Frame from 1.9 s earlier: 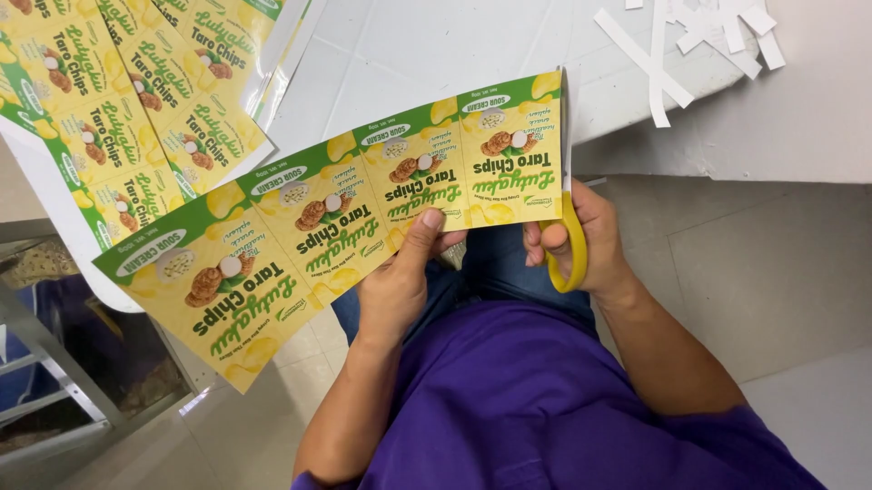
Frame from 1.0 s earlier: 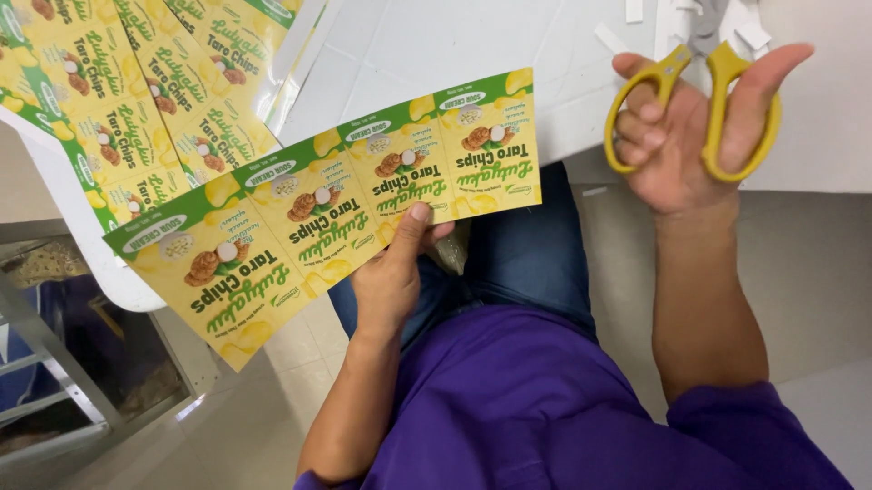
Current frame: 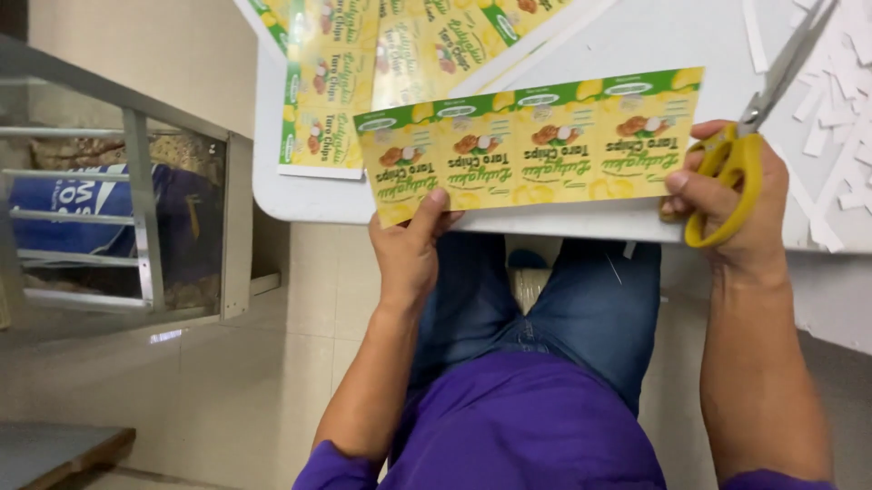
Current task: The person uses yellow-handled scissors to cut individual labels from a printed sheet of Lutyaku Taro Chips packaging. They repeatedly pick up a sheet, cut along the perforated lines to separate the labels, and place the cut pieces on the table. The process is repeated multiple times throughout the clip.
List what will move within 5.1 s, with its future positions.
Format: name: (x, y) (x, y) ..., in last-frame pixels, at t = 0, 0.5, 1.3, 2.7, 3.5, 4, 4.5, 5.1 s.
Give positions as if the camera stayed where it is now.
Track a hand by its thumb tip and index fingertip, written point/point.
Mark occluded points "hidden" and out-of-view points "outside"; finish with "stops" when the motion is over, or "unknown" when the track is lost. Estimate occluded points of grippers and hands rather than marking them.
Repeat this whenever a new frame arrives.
yellow-handled scissors: (743, 129) (757, 132) (761, 130) (787, 245) (820, 236) (746, 285) (731, 250) (733, 240)
taro chips label strip: (525, 147) (523, 135) (542, 141) (705, 17) stops
taro chips label strip: (327, 75) (327, 75) (328, 56) (568, 230) (565, 181) (527, 117) (546, 113) (546, 110)
left hand: (439, 192)/(425, 177) (409, 165)/(400, 146) (343, 136)/(265, 96) (456, 259)/(481, 219) (605, 271)/(610, 229) (595, 163)/(583, 142) (613, 151)/(608, 123) (614, 148)/(608, 123)
right hand: (670, 175)/(692, 138) (680, 165)/(705, 130) (681, 162)/(709, 131) (773, 299)/(729, 224) (727, 220)/(776, 214) (763, 328)/(696, 259) (733, 288)/(678, 232) (733, 277)/(677, 221)

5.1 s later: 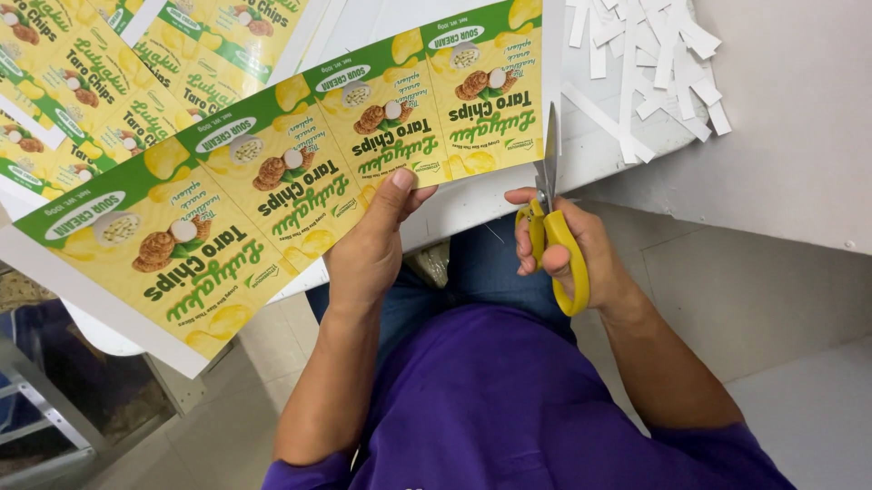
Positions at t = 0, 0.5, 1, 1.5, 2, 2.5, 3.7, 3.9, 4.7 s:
yellow-handled scissors: (550, 211) (548, 210) (547, 208) (546, 209) (546, 208) (554, 210) (558, 205) (557, 204) (572, 211)
taro chips label strip: (320, 157) (320, 161) (320, 161) (318, 163) (319, 164) (339, 165) (346, 170) (346, 171) (365, 191)
left hand: (402, 172)/(384, 149) (403, 174)/(385, 150) (402, 173)/(385, 150) (400, 174)/(385, 152) (404, 176)/(389, 155) (421, 196)/(402, 175) (425, 191)/(408, 174) (425, 194)/(410, 179) (439, 218)/(434, 209)
right hand: (551, 262)/(507, 198) (547, 261)/(508, 203) (543, 261)/(510, 207) (540, 260)/(509, 210) (535, 259)/(511, 209) (555, 263)/(509, 207) (542, 257)/(533, 240) (540, 254)/(535, 238) (556, 258)/(537, 246)

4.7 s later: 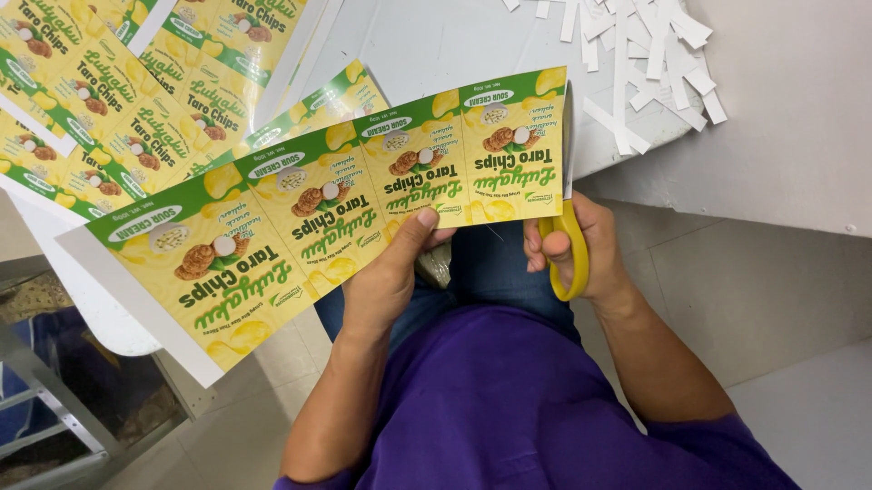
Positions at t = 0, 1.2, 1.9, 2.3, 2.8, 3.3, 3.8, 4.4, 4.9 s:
yellow-handled scissors: (565, 201) (568, 188) (586, 146) (591, 161) (581, 171) (594, 190) (603, 188) (629, 151) (575, 167)
taro chips label strip: (361, 188) (369, 181) (280, 162) (182, 180) (281, 162) stops
taro chips label strip: (109, 95) (109, 95) (109, 95) (109, 95) (109, 95) (132, 113) outside (493, 221) (346, 188)
left hand: (434, 213)/(430, 204) (444, 209)/(438, 204) (348, 182)/(319, 154) (266, 174)/(277, 170) (307, 230)/(316, 216) (181, 145)/(32, 125) outside (357, 257)/(401, 236) (360, 199)/(373, 189)
right hand: (550, 248)/(533, 239) (544, 226)/(539, 217) (658, 142)/(527, 165) (650, 173)/(533, 180) (647, 174)/(528, 190) (655, 196)/(541, 200) (624, 220)/(551, 185) (556, 187)/(569, 148) (512, 205)/(536, 171)

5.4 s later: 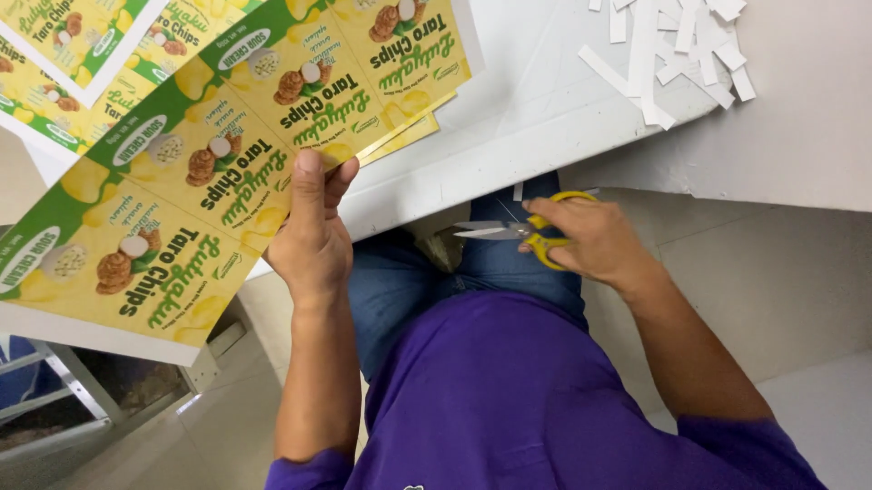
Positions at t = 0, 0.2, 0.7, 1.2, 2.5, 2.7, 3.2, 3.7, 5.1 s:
yellow-handled scissors: (529, 233) (534, 209) (628, 237) (656, 111) (591, 165) stops
taro chips label strip: (245, 150) (269, 154) (267, 157) (302, 124) (361, 102) stops
left hand: (309, 161)/(289, 146) (324, 166)/(303, 151) (324, 175)/(309, 163) (357, 166)/(347, 153) (407, 139)/(386, 116) (409, 144)/(386, 120) stops
right hand: (539, 236)/(527, 203) (532, 221)/(541, 189) (613, 264)/(618, 230) (623, 148)/(624, 118) (602, 220)/(546, 155) (602, 218)/(546, 156) (603, 219)/(546, 156) (601, 216)/(546, 154) (579, 222)/(552, 165)

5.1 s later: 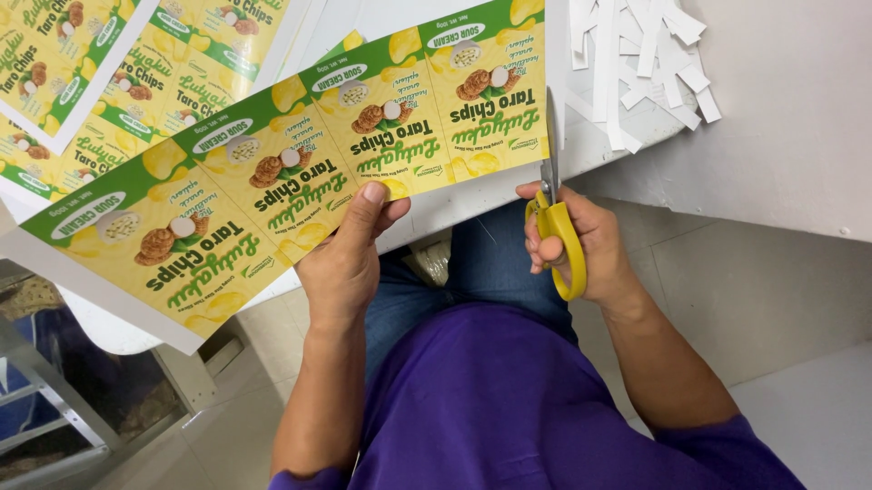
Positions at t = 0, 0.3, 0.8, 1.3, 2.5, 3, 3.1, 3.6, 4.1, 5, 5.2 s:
yellow-handled scissors: (552, 200) (553, 201) (562, 206) (564, 205) (571, 205) (571, 203) (571, 202) (569, 200) (569, 200) (579, 189) (571, 216)
taro chips label strip: (319, 157) (318, 160) (342, 173) (349, 177) (355, 186) (356, 188) (357, 186) (355, 187) (358, 191) (333, 184) (295, 191)
left hand: (373, 187)/(350, 166) (371, 189)/(350, 166) (387, 203)/(367, 181) (391, 207)/(373, 186) (400, 216)/(383, 193) (402, 221)/(383, 196) (401, 220)/(381, 196) (400, 219)/(382, 195) (401, 223)/(386, 204) (375, 216)/(371, 203) (342, 220)/(362, 225)
right hand: (544, 257)/(520, 195) (542, 259)/(520, 197) (561, 259)/(522, 208) (559, 257)/(534, 229) (564, 257)/(540, 228) (557, 252)/(535, 227) (557, 252)/(537, 225) (551, 252)/(533, 221) (562, 252)/(533, 225) (657, 204)/(524, 212) (639, 234)/(526, 234)

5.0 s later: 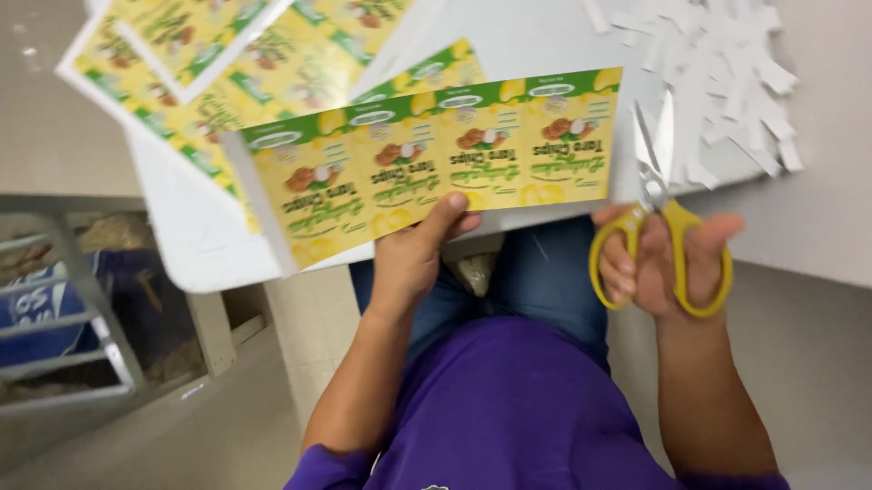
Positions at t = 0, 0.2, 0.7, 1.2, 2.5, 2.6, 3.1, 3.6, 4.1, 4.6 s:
yellow-handled scissors: (657, 204) (642, 230) (593, 223) (603, 233) (663, 191) (649, 206) (606, 238) (676, 251) (613, 266) (628, 268)
taro chips label strip: (429, 161) (391, 162) (359, 162) (372, 148) stops
taro chips label strip: (198, 34) (198, 34) (198, 34) (207, 47) (421, 217) (419, 199) (485, 175) (474, 106) (481, 127) (479, 140)
left hand: (457, 197)/(452, 188) (423, 198)/(437, 208) (395, 200)/(428, 203) (194, 62)/(145, 46) (296, 229)/(264, 216) (298, 228)/(269, 220) (501, 280)/(503, 260) (495, 184)/(500, 159) (556, 182)/(553, 168) (554, 194)/(556, 193)
right hand: (736, 227)/(596, 220) (711, 255)/(591, 243) (631, 261)/(546, 232) (626, 274)/(559, 238) (612, 224)/(623, 189) (604, 232)/(609, 201) (571, 281)/(582, 229) (677, 294)/(634, 225) (619, 314)/(572, 247) (631, 312)/(580, 284)

